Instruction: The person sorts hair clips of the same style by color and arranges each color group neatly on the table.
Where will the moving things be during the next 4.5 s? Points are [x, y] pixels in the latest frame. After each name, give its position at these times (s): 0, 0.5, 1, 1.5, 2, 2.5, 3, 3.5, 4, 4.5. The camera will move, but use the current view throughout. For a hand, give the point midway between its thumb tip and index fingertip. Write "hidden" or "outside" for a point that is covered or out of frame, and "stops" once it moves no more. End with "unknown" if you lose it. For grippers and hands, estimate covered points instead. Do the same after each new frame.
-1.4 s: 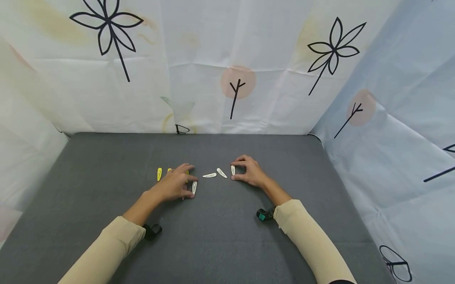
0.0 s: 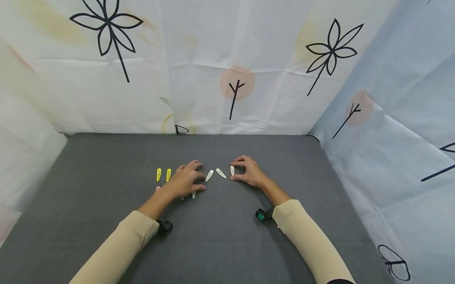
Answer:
white hair clip: [209, 175] [209, 175] [205, 183] [202, 191] stops
white hair clip: [221, 173] [221, 173] [221, 173] [221, 173] [221, 173] [221, 174] [221, 174] [215, 179] [208, 190] [208, 190]
left hand: [204, 185] [208, 178] [205, 185] [201, 193] [205, 188] [220, 178] [223, 175] [216, 181] [208, 193] [208, 194]

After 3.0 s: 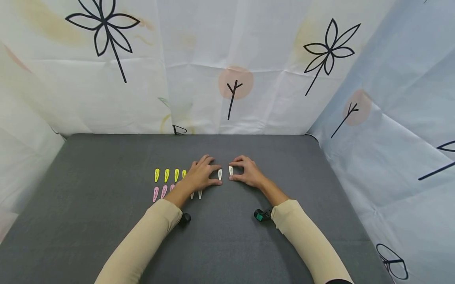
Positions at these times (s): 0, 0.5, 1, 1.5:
white hair clip: [220, 174] [213, 179] [206, 190] [206, 191]
left hand: [221, 176] [214, 181] [207, 193] [207, 194]

